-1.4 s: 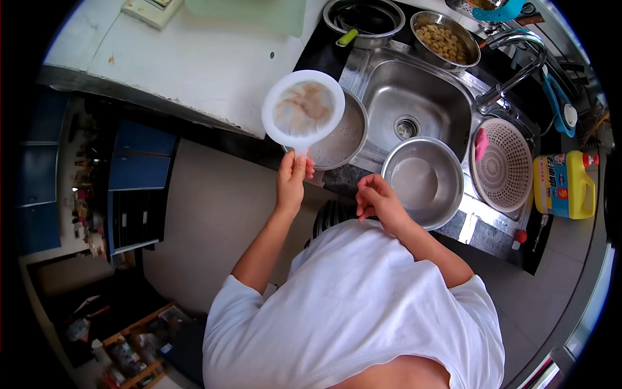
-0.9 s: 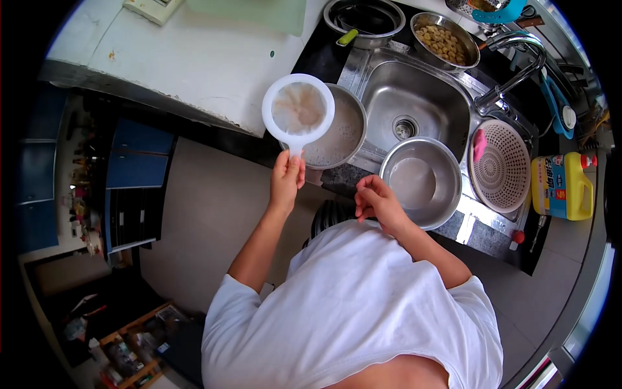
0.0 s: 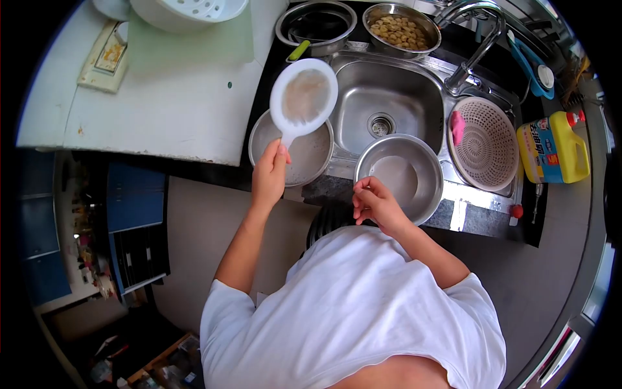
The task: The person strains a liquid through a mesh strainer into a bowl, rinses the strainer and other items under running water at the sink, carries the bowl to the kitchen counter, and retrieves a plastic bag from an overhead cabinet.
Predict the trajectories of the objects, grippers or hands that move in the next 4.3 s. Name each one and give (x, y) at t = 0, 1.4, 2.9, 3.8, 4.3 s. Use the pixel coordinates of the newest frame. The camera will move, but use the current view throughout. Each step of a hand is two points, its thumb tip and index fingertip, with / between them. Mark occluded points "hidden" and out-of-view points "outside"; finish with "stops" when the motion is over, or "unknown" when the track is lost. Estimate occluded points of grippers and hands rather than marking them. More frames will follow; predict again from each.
white plastic mesh strainer: (304, 95) (382, 84) (391, 101) (387, 96) (410, 89)
left hand: (282, 148)/(289, 150) (354, 102)/(349, 95) (357, 112)/(354, 106) (351, 108)/(348, 101) (373, 104)/(372, 96)
right hand: (359, 188)/(357, 190) (490, 89)/(489, 87) stops

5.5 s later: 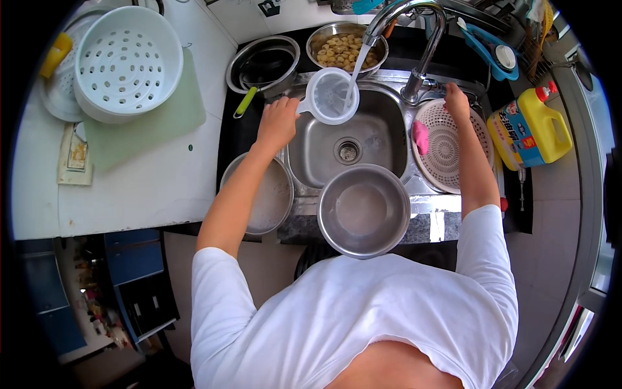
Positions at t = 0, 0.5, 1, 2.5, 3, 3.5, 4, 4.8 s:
white plastic mesh strainer: (332, 95) (340, 125) (339, 98) (342, 134) (303, 133) (236, 186) (229, 208) (230, 208)
wide-rimmed stainless steel bowl: (363, 211) (363, 211) (363, 211) (363, 211) (362, 207) (332, 175) (264, 144) (224, 148)
left hand: (298, 115)/(296, 107) (309, 139)/(305, 131) (310, 135)/(306, 127) (327, 144)/(329, 157) (284, 165)/(294, 174) (230, 226)/(243, 229) (229, 244)/(240, 245) (233, 241)/(244, 245)
right hand: (446, 86)/(447, 86) (444, 96)/(447, 90) (435, 179)/(432, 171) (431, 202)/(427, 196) (399, 210)/(404, 207) (382, 167)/(384, 159) (301, 116)/(307, 115) (239, 124)/(244, 120)

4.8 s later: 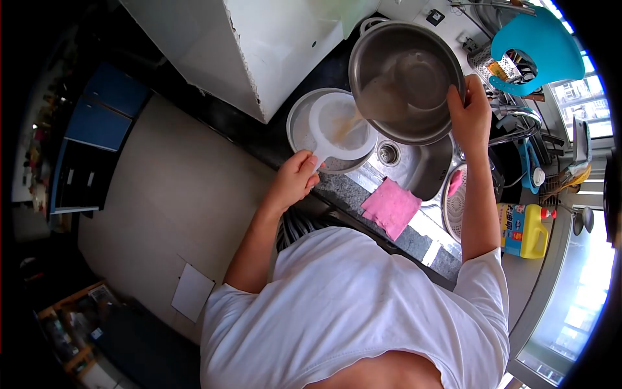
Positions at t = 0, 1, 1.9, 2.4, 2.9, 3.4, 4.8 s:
white plastic mesh strainer: (343, 125) (346, 119) (348, 120) (349, 120) (345, 109) (357, 120) (338, 95)
wide-rimmed stainless steel bowl: (407, 83) (401, 74) (384, 76) (453, 121) (424, 164) (408, 153) (405, 154)
right hand: (452, 89)/(457, 90) (448, 81)/(455, 81) (436, 114)/(447, 120) (488, 149)/(489, 164) (441, 178)/(443, 180) (422, 165)/(424, 166) (439, 175)/(444, 170)

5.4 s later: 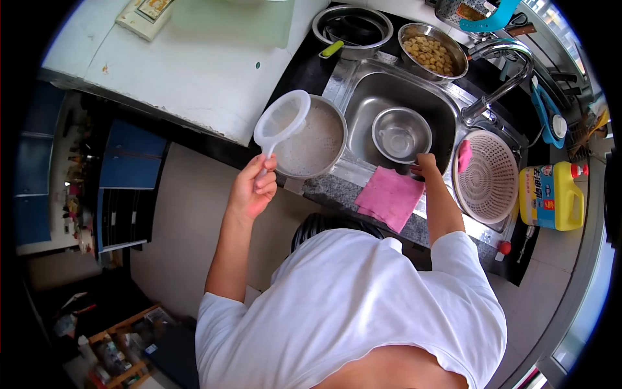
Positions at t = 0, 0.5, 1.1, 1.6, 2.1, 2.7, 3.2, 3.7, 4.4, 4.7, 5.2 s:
white plastic mesh strainer: (283, 118) (278, 120) (280, 108) (301, 114) (404, 111) (417, 118) (423, 109) (426, 106) (392, 130) (386, 115) (387, 102)
wide-rimmed stainless steel bowl: (401, 135) (416, 127) (425, 155) (451, 154) (470, 161) (512, 163) (526, 157) (529, 159) (478, 146) (460, 131) (408, 117)
left hand: (261, 156)/(272, 156) (258, 160)/(261, 165) (266, 160)/(271, 162) (283, 159)/(280, 155) (379, 138)/(373, 125) (398, 140)/(390, 134) (403, 130)/(396, 123) (406, 124)/(397, 117) (379, 153)/(370, 144) (374, 142)/(366, 134) (376, 132)/(369, 124)
right hand: (417, 154)/(419, 155) (436, 143)/(438, 143) (450, 180)/(452, 172) (472, 182)/(476, 172) (487, 191)/(490, 184) (523, 193)/(524, 190) (540, 183)/(544, 181) (539, 183)/(545, 182) (495, 175)/(496, 172) (481, 155)/(483, 154) (427, 129)/(430, 128)

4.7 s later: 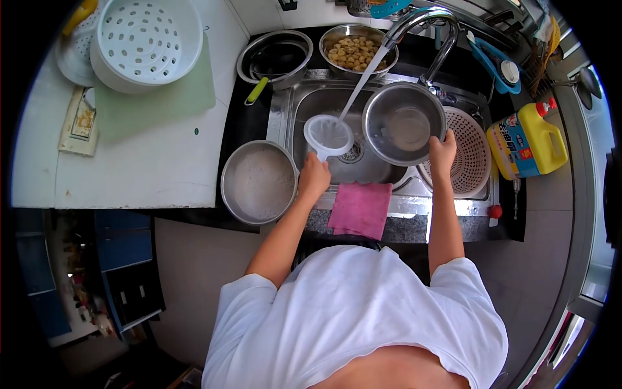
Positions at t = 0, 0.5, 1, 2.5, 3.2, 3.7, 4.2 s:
white plastic mesh strainer: (328, 134) (324, 122) (320, 117) (331, 126) (326, 128) (345, 137) (339, 130)
wide-rimmed stainless steel bowl: (404, 124) (353, 126) (344, 139) (355, 137) stops
left hand: (326, 164)/(316, 159) (323, 155)/(314, 150) (320, 151)/(311, 146) (347, 153)/(334, 143) (327, 137)/(315, 135) (332, 153)/(325, 149) (335, 129)/(339, 125)
right hand: (435, 137)/(437, 135) (376, 130)/(379, 127) (359, 146)/(361, 141) (336, 127)/(342, 119) (336, 124)/(341, 124) (351, 123)/(351, 127) (357, 124)/(357, 120)

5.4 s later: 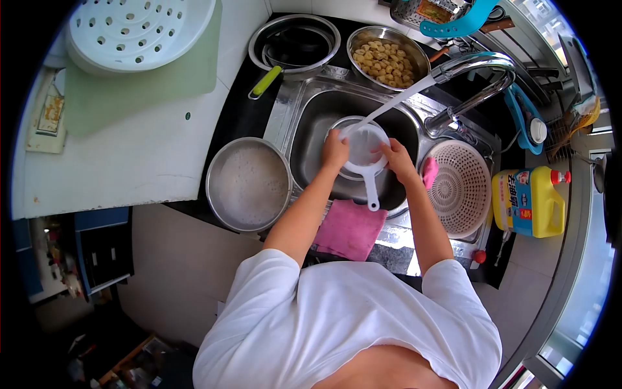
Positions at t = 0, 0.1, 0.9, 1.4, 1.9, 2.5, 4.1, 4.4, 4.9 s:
white plastic mesh strainer: (364, 148) (366, 151) (357, 115) (351, 143) (358, 127) (381, 131) (389, 158) (389, 137) (380, 154)
left hand: (346, 137)/(338, 132) (350, 140)/(341, 132) (333, 119)/(327, 112) (336, 132)/(336, 128) (351, 123)/(345, 110) (312, 131)/(308, 116) (304, 144)/(305, 131) (303, 143)/(304, 129) (299, 138)/(300, 125)
right hand: (382, 144)/(378, 144) (381, 147)/(378, 149) (381, 112)/(379, 106) (474, 138)/(485, 132) (377, 175)/(391, 154) (396, 156)/(399, 154) (399, 174)/(402, 173) (413, 171)/(414, 171) (404, 175)/(407, 173)

